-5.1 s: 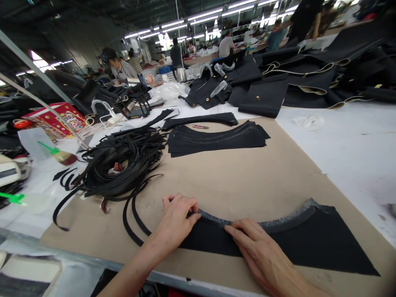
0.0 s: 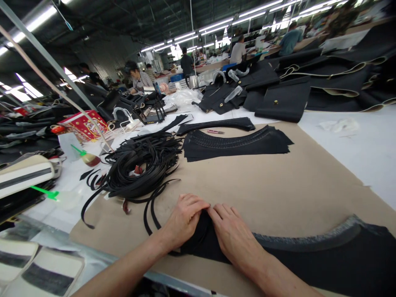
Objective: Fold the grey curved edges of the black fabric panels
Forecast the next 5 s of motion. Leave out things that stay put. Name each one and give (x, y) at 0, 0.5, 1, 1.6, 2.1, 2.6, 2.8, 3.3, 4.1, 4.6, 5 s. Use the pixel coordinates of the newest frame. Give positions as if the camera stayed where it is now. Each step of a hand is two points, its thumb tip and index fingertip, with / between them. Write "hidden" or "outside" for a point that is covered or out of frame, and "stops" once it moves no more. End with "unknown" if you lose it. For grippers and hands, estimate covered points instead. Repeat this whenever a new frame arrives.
black curved fabric panel: (278, 260) (292, 265) (292, 262) (293, 263) (297, 267) (298, 267) (296, 266) (294, 268) (286, 272) (281, 277) (283, 278)
left hand: (199, 209)/(209, 208) (209, 217)/(220, 223) (210, 223)/(226, 226) (217, 230)/(228, 230) (217, 234)/(231, 231) (233, 237)/(246, 242) (236, 241)/(249, 242) (235, 251)/(254, 241) (269, 277)/(272, 252) (255, 256)/(266, 247) (258, 256)/(279, 257)
right hand: (219, 223)/(206, 214) (228, 229)/(223, 227) (235, 232)/(230, 232) (243, 239)/(241, 239) (254, 242)/(250, 246) (256, 242)/(251, 245) (257, 243)/(256, 251) (270, 250)/(272, 259) (276, 254)/(277, 264) (278, 260)/(274, 258) (289, 264)/(287, 263)

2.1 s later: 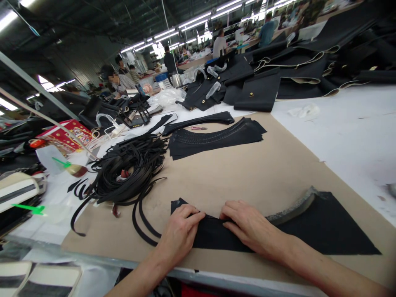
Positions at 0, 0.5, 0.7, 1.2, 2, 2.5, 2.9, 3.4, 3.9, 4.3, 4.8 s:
black curved fabric panel: (257, 234) (258, 235) (257, 235) (256, 237) (252, 241) (247, 245) (248, 246) (255, 248) (260, 248) (269, 253) (262, 253)
left hand: (197, 221)/(208, 216) (210, 221)/(221, 223) (212, 224)/(224, 223) (211, 232)/(227, 221) (238, 247)/(241, 227) (228, 233)/(237, 224) (230, 233)/(247, 230) (239, 249)/(252, 235) (256, 240)/(267, 237) (259, 249)/(268, 242) (272, 240)/(287, 239)
right hand: (227, 222)/(224, 225) (229, 222)/(225, 225) (230, 222)/(229, 229) (239, 225)/(241, 233) (245, 228)/(246, 236) (246, 232)/(242, 232) (254, 234)/(252, 234) (265, 236)/(265, 240) (274, 238)/(274, 243) (286, 243)/(283, 235) (296, 240)/(294, 240)

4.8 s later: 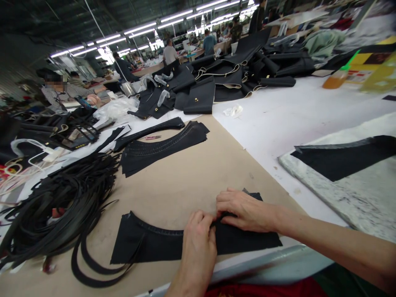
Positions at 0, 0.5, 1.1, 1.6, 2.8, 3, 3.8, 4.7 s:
left hand: (210, 228)/(220, 222) (214, 234)/(219, 221) (222, 221)/(233, 216) (228, 220)/(234, 210) (236, 216)/(243, 201) (237, 215)/(244, 201) (238, 215)/(246, 198) (246, 219)/(251, 199)
right hand: (224, 221)/(222, 221) (229, 218)/(227, 216) (238, 210)/(236, 212) (243, 208)/(238, 204) (257, 198)/(249, 202) (258, 197)/(249, 200) (261, 199)/(250, 188) (260, 198)/(249, 189)

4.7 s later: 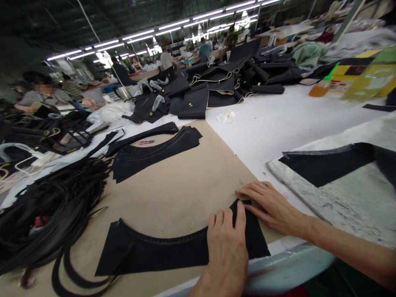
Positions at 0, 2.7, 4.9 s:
black curved fabric panel: (184, 252) (182, 250) (148, 156)
black curved fabric panel with grey edge: (353, 157) hidden (370, 165)
left hand: (232, 225)/(238, 205) (109, 230)/(110, 220) unknown

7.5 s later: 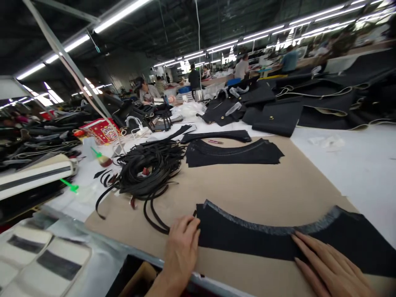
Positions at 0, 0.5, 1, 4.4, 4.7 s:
black curved fabric panel with grey edge: (278, 243) (260, 238) stops
narrow black strip: (160, 225) (159, 202) (160, 215) outside outside
left hand: (198, 230)/(202, 221) (176, 203)/(176, 202) (191, 209)/(191, 212) outside outside

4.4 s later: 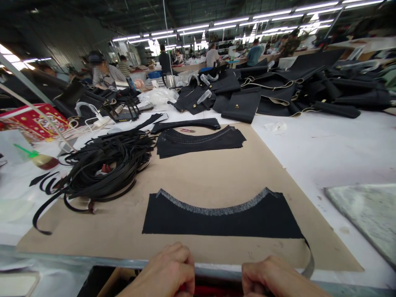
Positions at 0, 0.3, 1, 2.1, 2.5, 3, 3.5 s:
narrow black strip: (272, 285) (225, 281) (226, 239) (216, 210) stops
left hand: outside (219, 285)/(227, 293) (215, 235)/(212, 239) (206, 211)/(206, 215) stops

